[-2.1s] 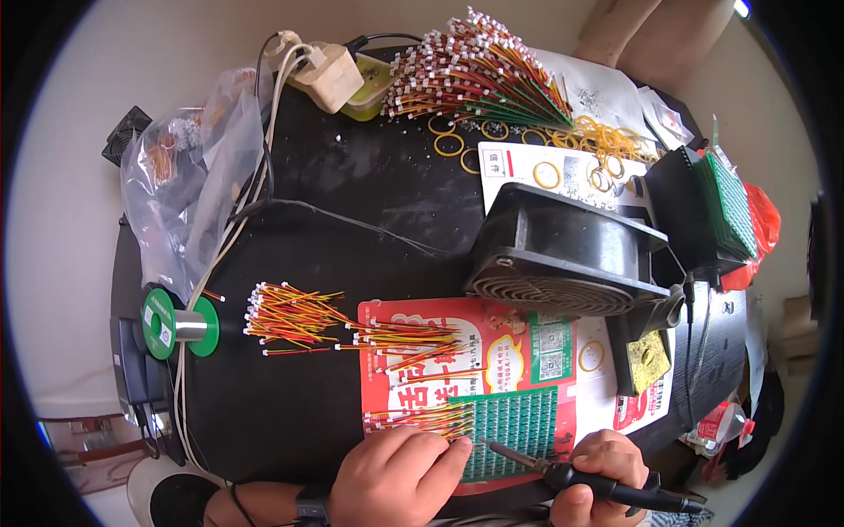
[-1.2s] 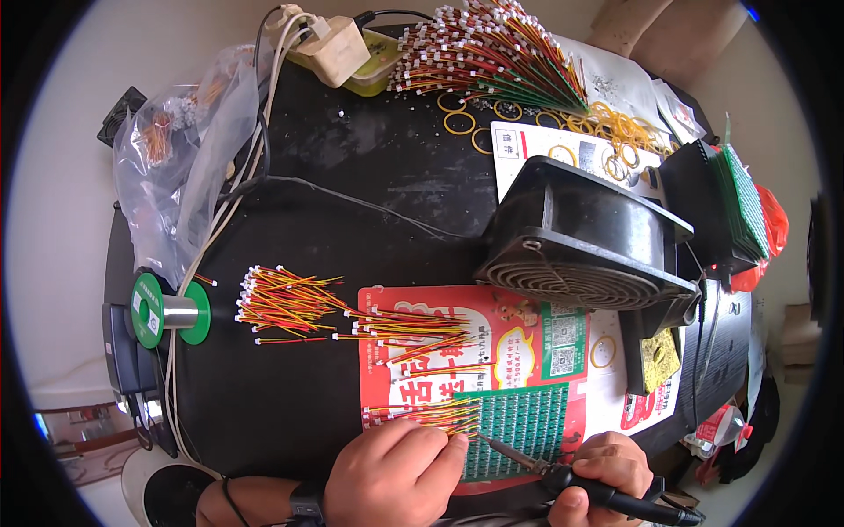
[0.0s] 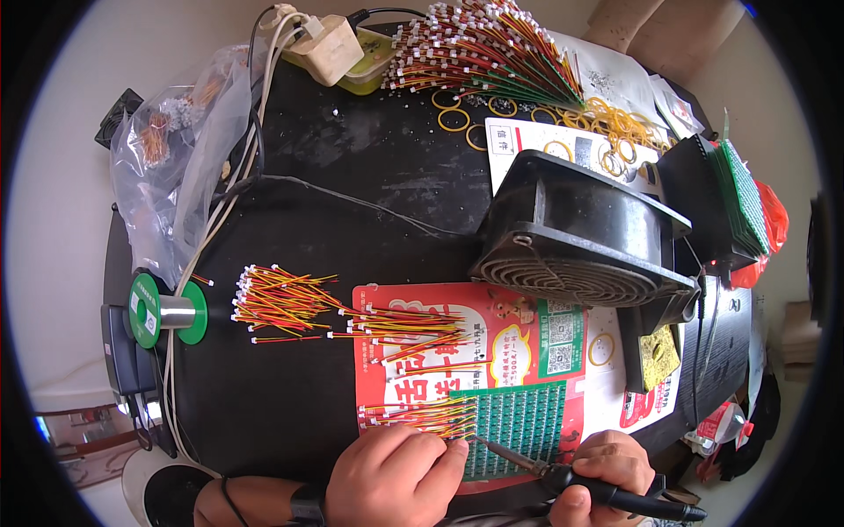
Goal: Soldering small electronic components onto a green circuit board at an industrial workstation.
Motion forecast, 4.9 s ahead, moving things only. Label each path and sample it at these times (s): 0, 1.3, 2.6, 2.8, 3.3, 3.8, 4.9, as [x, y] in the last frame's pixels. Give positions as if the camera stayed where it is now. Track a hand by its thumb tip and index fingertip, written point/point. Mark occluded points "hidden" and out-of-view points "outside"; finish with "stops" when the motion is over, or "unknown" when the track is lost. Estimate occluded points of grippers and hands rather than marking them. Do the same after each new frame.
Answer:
red-yellow wire with white connector: [422, 348] [422, 348] [418, 350] [398, 342] [452, 485] hidden hidden
left hand: [449, 460]/[455, 447] [446, 461]/[451, 444] [374, 371]/[380, 356] [344, 368]/[350, 351] [443, 464]/[451, 469] [445, 480]/[454, 466] [448, 464]/[459, 449]
right hand: [566, 491]/[586, 462] [567, 492]/[584, 465] [593, 502]/[606, 462] [594, 501]/[608, 461] [583, 501]/[599, 463] [581, 501]/[595, 467] [567, 492]/[585, 465]

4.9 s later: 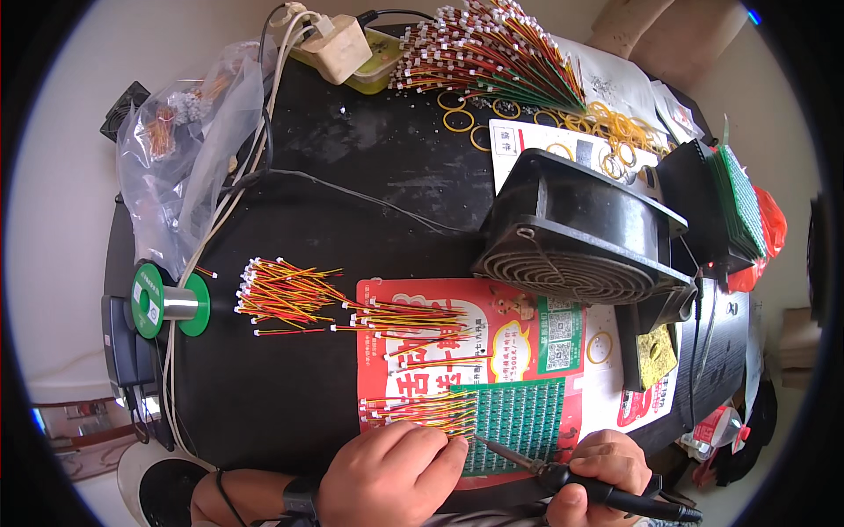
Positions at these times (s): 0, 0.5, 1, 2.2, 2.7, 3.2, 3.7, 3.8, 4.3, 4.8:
red-yellow wire with white connector: [440, 368] [440, 368] [440, 368] [440, 368] [440, 368] [440, 368] [440, 369] [441, 371] [433, 495] [422, 491]
left hand: [448, 459]/[459, 444] [448, 460]/[460, 443] [453, 463]/[462, 449] [450, 456]/[459, 443] [450, 456]/[458, 442] [445, 448]/[454, 438] [393, 384]/[397, 369] [393, 390]/[399, 371] [430, 453]/[434, 450] [431, 465]/[445, 457]
right hand: [566, 487]/[583, 461] [579, 495]/[592, 461] [574, 491]/[589, 462] [570, 489]/[588, 459] [569, 487]/[584, 459] [586, 495]/[596, 459] stops

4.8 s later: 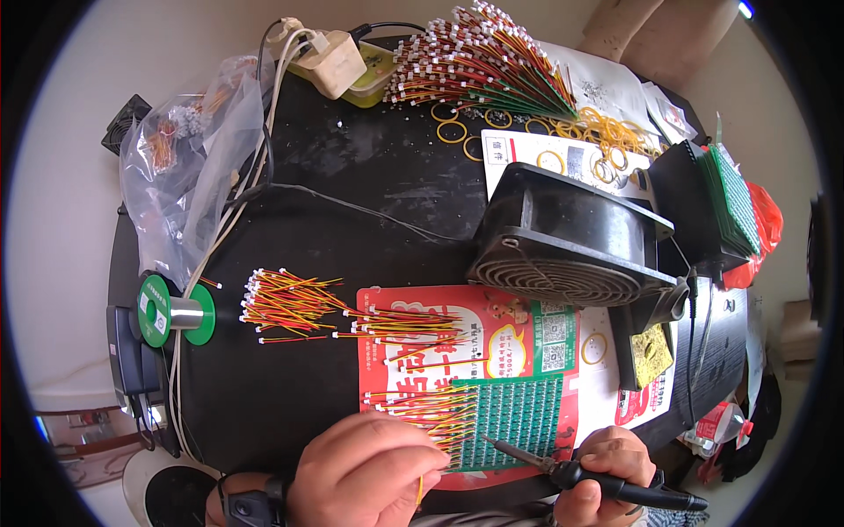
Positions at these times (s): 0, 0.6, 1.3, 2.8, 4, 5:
red-yellow wire with white connector: [421, 489] [470, 468] hidden hidden hidden hidden
left hand: [428, 464]/[442, 455] [457, 468]/[470, 450] [450, 463]/[457, 448] stops
right hand: [582, 490]/[592, 456] [579, 491]/[591, 457] [570, 489]/[584, 461] [558, 485]/[578, 459] [565, 494]/[585, 464] [558, 488]/[578, 462]

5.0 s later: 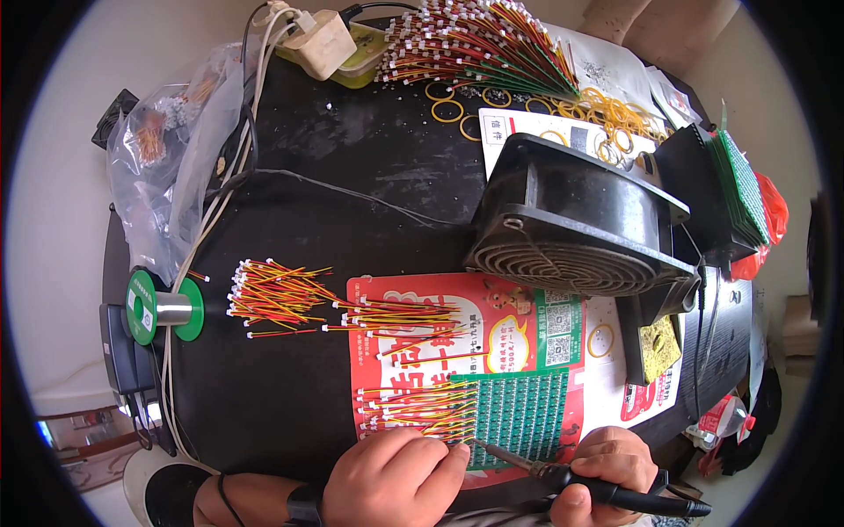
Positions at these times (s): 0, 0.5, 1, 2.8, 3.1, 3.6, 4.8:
black soldering iron: [593, 487] [598, 487] [593, 487] [613, 493] [614, 491] [611, 486] [610, 483]
red-yellow wire with white connector: [415, 344] [415, 344] [415, 344] [415, 342] [393, 366] [450, 439] [480, 474]
left hand: [450, 463]/[457, 452] [450, 461]/[456, 450] [448, 464]/[455, 449] [375, 369]/[387, 348] [332, 368]/[349, 362] [438, 445]/[436, 429] [463, 474]/[473, 463]
right hand: [564, 490]/[584, 463] [566, 494]/[587, 466] [567, 489]/[586, 465] [609, 505]/[618, 459] [608, 504]/[615, 458] [608, 501]/[609, 459] [594, 490]/[608, 453]

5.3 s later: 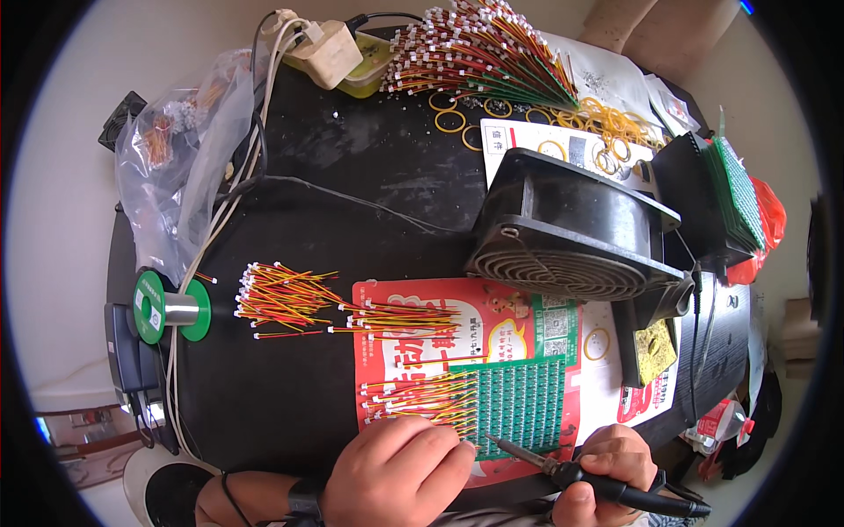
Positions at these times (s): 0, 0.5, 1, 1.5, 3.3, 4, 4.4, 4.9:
left hand: [455, 463]/[466, 446] [451, 460]/[460, 447] [450, 461]/[459, 445] [451, 460]/[460, 445] [448, 462]/[457, 446] [453, 460]/[460, 446] [457, 456]/[465, 437] [333, 343]/[334, 332]

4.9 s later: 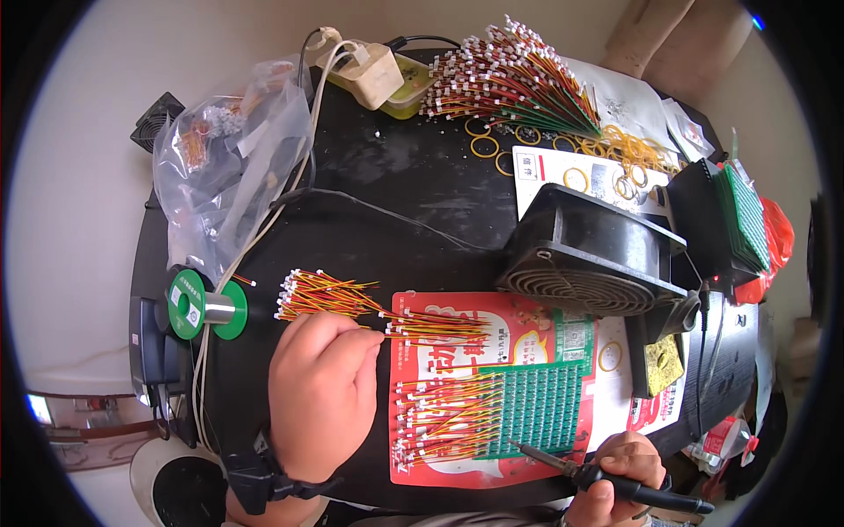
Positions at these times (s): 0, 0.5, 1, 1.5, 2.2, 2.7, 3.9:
red-yellow wire with white connector: [402, 337] [394, 351] [490, 457] [501, 481] [494, 471] hidden hidden
left hand: [367, 348]/[369, 338] [353, 352]/[357, 347] [443, 434]/[454, 425] [473, 477]/[486, 468] [476, 472]/[493, 460] [478, 465]/[485, 452] [475, 462]/[484, 449]
right hand: [599, 485]/[611, 463] [598, 482]/[608, 459] [591, 483]/[609, 467] [595, 487]/[609, 462] [591, 484]/[603, 462] [582, 482]/[600, 462] [578, 486]/[597, 464]

